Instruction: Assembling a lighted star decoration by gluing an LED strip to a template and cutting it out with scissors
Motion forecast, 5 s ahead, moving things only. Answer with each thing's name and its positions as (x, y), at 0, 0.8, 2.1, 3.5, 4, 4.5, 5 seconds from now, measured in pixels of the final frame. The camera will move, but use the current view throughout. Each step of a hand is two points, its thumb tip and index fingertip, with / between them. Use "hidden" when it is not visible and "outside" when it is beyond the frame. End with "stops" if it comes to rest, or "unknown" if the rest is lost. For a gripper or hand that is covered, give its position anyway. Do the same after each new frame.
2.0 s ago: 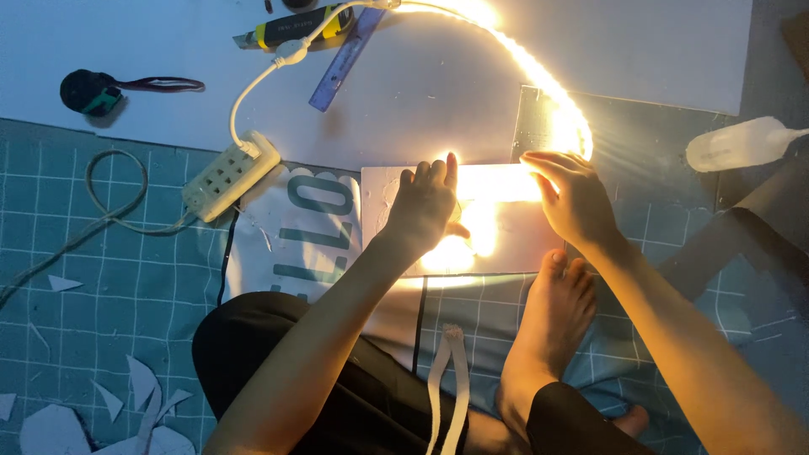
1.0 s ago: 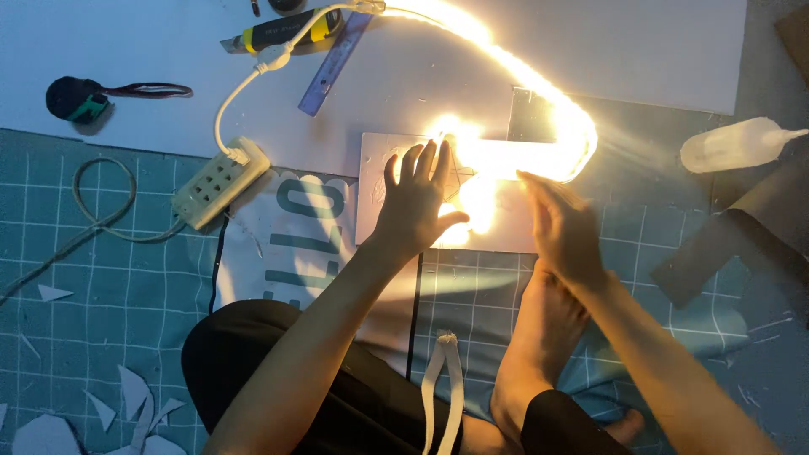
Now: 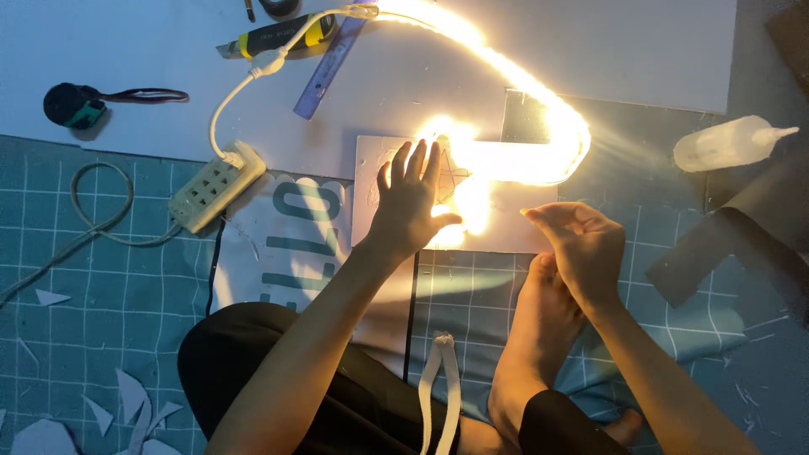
left hand: (461, 217)/(438, 147) (430, 203)/(427, 178) (471, 233)/(485, 179) (424, 151)/(417, 156) (419, 154)/(420, 146) (415, 148)/(411, 143) (396, 155)/(406, 127)
right hand: (528, 217)/(537, 212) (555, 208)/(547, 200) (554, 205)/(555, 201) (562, 195)/(565, 195) (558, 194)/(561, 192) (584, 187)/(578, 188) (590, 190)/(610, 181)

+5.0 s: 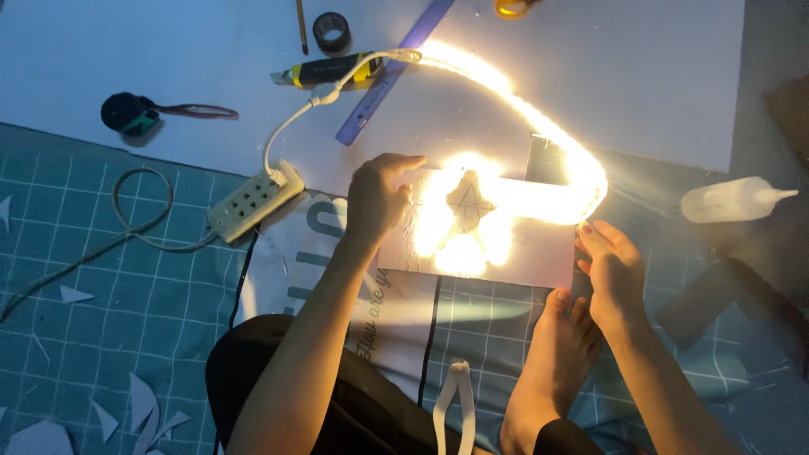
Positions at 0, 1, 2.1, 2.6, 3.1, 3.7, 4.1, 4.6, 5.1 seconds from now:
white foam board with glowing LED strip star: (478, 227) (454, 225) (453, 168) (473, 189) (465, 168) (471, 149) (457, 144) (454, 164) (454, 168)
orange-handled scissors: (516, 6) (516, 6) (571, 38) (576, 169) (550, 261) (520, 278) (496, 272) (473, 270) (478, 265)
left hand: (413, 185)/(424, 162) (438, 176)/(434, 190) (401, 168)/(414, 165) (425, 194)/(426, 174) (431, 206)/(424, 181) (450, 212)/(462, 208) (449, 207)/(464, 209) (447, 215)/(461, 227) (467, 211)/(460, 231)
right hand: (584, 228)/(600, 223) (517, 137)/(532, 113) (548, 70)/(527, 44) (588, 193)/(588, 180) (542, 246)/(545, 255) (497, 304)/(495, 287) (467, 301)/(469, 285) (465, 289)/(446, 287) (463, 275)/(457, 294)

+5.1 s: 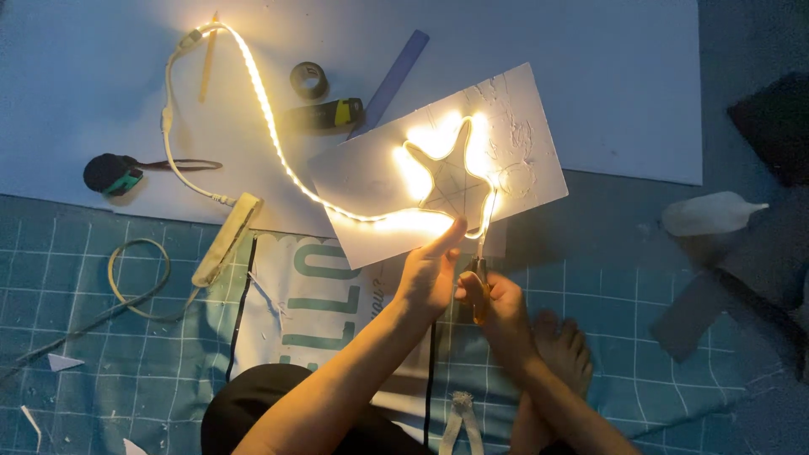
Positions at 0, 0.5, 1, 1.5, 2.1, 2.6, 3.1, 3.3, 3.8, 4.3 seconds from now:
white foam board with glowing LED strip star: (442, 169) (442, 172) (441, 172) (450, 178) (462, 185) (466, 176) (442, 170) (431, 168) (438, 174) (459, 180)
orange-handled scissors: (480, 265) (481, 260) (482, 259) (494, 257) (504, 255) (511, 244) (550, 243) (530, 255) (516, 263) (511, 262)
left hand: (460, 212)/(460, 231) (460, 217)/(459, 233) (461, 218)/(461, 235) (473, 228)/(470, 234) (479, 236)/(473, 249) (480, 232)/(475, 238) (452, 218)/(443, 224) (435, 215)/(432, 216) (435, 220)/(431, 220) (445, 233)/(442, 222)
right hand: (467, 277)/(464, 296) (461, 266)/(465, 294) (464, 262)/(464, 291) (471, 261)/(474, 287) (480, 255)/(480, 283) (495, 243)/(485, 268) (526, 246)/(526, 278) (526, 262)/(516, 291) (505, 277)/(520, 309) (496, 271)/(504, 302)

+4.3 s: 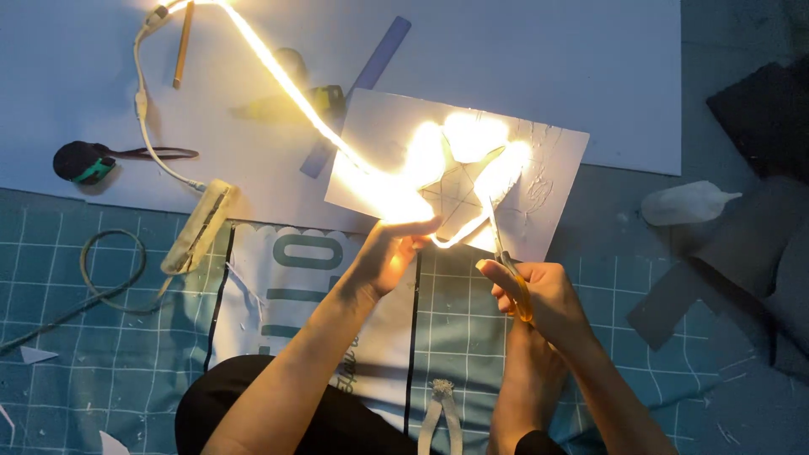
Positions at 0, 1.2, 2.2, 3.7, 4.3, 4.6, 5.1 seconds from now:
white foam board with glowing LED strip star: (455, 173) (455, 172) (458, 176) (454, 177) (463, 182) (479, 195) (471, 198)
orange-handled scissors: (504, 257) (496, 255) (493, 255) (512, 259) (667, 248) (602, 223) (583, 234)
left hand: (439, 226)/(436, 215) (443, 220)/(438, 213) (457, 226)/(448, 222) (452, 222)/(444, 222) (438, 221)/(441, 203) (449, 239)/(451, 209) (417, 191)/(441, 178)
right hand: (490, 265)/(496, 296) (487, 259)/(483, 290) (483, 254)/(473, 280) (524, 256)/(477, 290) (625, 231)/(599, 239) (557, 214)/(558, 209) (538, 229)/(543, 220)

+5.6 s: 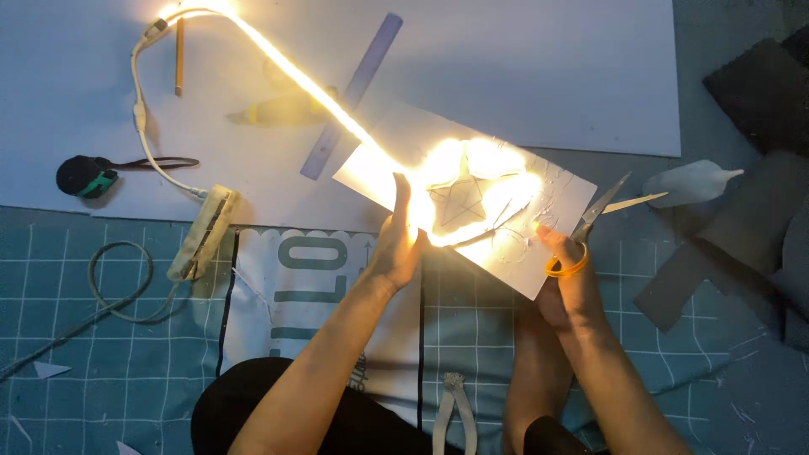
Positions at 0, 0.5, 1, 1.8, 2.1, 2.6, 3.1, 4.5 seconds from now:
white foam board with glowing LED strip star: (465, 197) (474, 194) (453, 103) (434, 211) (462, 196) (503, 188) (505, 186) (459, 175)
orange-handled scissors: (584, 227) (594, 233) (618, 189) (571, 228) (567, 230) (642, 198) (614, 223) (531, 254)
left hand: (422, 230)/(398, 169) (430, 210)/(368, 143) (372, 134)/(354, 95) (406, 155)/(401, 154) (424, 176)/(421, 154) (457, 230)/(471, 227) (422, 230)/(393, 202) (448, 233)/(457, 240)
right hand: (551, 232)/(547, 216) (570, 226)/(551, 216) (647, 175)/(568, 170) (562, 217)/(530, 225) (581, 210)/(527, 225) (658, 201)/(631, 170) (607, 203)/(565, 178) (550, 269)/(506, 293)

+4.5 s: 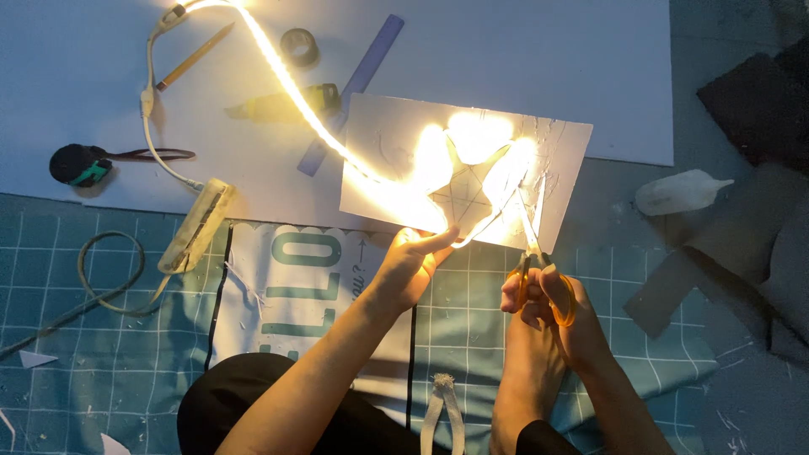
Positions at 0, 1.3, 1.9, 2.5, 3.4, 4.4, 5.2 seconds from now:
white foam board with glowing LED strip star: (464, 173) (468, 178) (464, 184) (466, 187) (421, 158) (422, 149) (439, 142)
orange-handled scissors: (533, 255) (521, 224) (509, 228) (522, 231) (526, 243) (515, 250) (511, 247)
left hand: (451, 231)/(459, 240) (468, 250)/(457, 224) (446, 200)/(450, 200) (458, 220)/(454, 215) (415, 192)/(411, 182) (402, 170)/(400, 160) (353, 168)/(404, 165)
right hand: (552, 271)/(506, 294) (529, 226)/(510, 257) (495, 233)/(489, 260) (507, 225)/(504, 256) (519, 252)/(503, 274) (494, 261)/(505, 287) (493, 255)/(496, 284)

